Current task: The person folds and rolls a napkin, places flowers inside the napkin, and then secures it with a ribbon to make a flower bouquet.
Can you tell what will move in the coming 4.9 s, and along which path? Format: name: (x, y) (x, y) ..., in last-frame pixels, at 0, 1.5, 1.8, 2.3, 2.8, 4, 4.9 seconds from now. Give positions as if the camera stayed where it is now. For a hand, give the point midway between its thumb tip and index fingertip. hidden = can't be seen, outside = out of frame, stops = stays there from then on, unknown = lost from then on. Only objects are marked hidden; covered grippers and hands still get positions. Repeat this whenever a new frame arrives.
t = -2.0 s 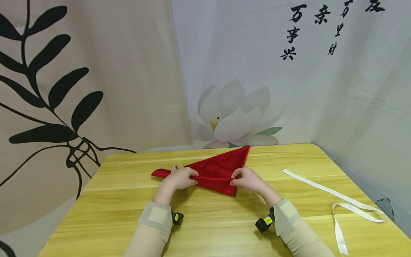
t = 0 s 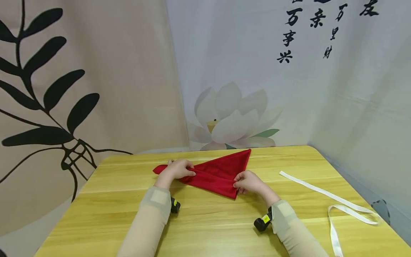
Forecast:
left hand: (191, 173) (182, 173) (175, 172) (168, 169) (165, 169) (196, 175) (206, 186)

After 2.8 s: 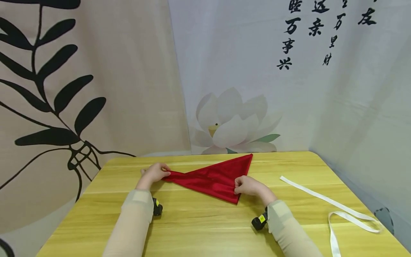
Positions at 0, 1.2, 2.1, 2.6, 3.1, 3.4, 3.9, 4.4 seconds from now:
left hand: (167, 171) (196, 177) (206, 189) stops
right hand: (233, 191) (233, 191) (235, 191) (237, 190) (230, 191) (225, 199) (228, 198) (228, 194)

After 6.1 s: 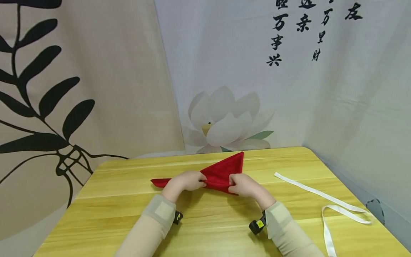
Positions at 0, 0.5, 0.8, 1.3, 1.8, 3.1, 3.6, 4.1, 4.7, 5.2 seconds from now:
left hand: (201, 186) (193, 181) (191, 178) (186, 176) (183, 175) (173, 169) (206, 181) (210, 185) stops
right hand: (228, 187) (228, 184) (228, 183) (228, 182) (229, 180) (230, 182) (232, 180) stops

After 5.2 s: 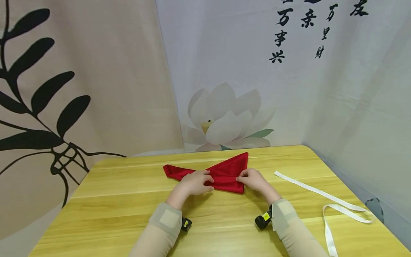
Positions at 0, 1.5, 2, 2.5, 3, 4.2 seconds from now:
left hand: (210, 186) (208, 178) (209, 177) (222, 189) (219, 192) (217, 187)
right hand: (235, 180) (237, 182) (235, 182) (233, 186) (233, 193) (234, 186)

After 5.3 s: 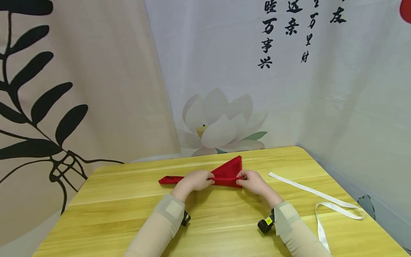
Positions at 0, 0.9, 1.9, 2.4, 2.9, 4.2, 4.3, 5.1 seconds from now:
red cloth napkin: (217, 177) (216, 180) (215, 180) (215, 180) (214, 182) (214, 178) (214, 177) (209, 178)
left hand: (210, 183) (210, 177) (201, 176) (196, 175) (202, 175) (218, 189) (218, 189) (221, 192)
right hand: (233, 181) (234, 178) (237, 181) (236, 185) (235, 187) (232, 189) (233, 189) (234, 186)

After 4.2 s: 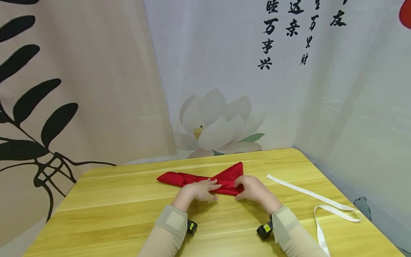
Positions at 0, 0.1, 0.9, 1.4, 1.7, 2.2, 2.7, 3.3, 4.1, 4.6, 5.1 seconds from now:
red cloth napkin: (212, 181) (212, 180) (207, 181) (212, 184) (213, 185) (211, 189) (208, 191) (206, 192) (204, 190) stops
left hand: (216, 192) (216, 193) (219, 195) (212, 190) (209, 191) (208, 189) (202, 187) (196, 187) (223, 193) unknown
right hand: (231, 193) (231, 192) (233, 189) (233, 187) (233, 187) (232, 184) (233, 184) (234, 186) (234, 189) (233, 190) (235, 194)

